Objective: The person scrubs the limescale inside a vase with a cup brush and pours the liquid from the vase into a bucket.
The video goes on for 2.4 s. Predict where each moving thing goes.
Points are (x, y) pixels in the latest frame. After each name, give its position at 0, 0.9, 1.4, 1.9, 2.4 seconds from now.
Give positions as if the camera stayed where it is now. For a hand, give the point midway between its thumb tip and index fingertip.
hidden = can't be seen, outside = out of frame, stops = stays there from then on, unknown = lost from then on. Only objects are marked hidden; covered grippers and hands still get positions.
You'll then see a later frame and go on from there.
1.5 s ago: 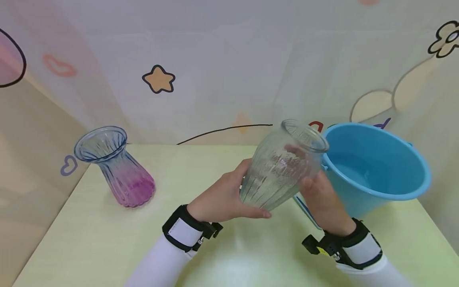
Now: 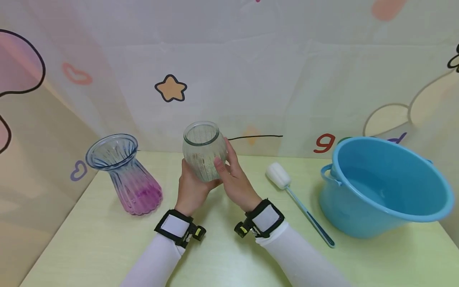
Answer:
clear ribbed glass vase: (204, 152) (180, 148) (175, 150) stops
left hand: (214, 164) (191, 159) (186, 160) (185, 160) (181, 158)
right hand: (224, 147) (200, 143) (196, 144) stops

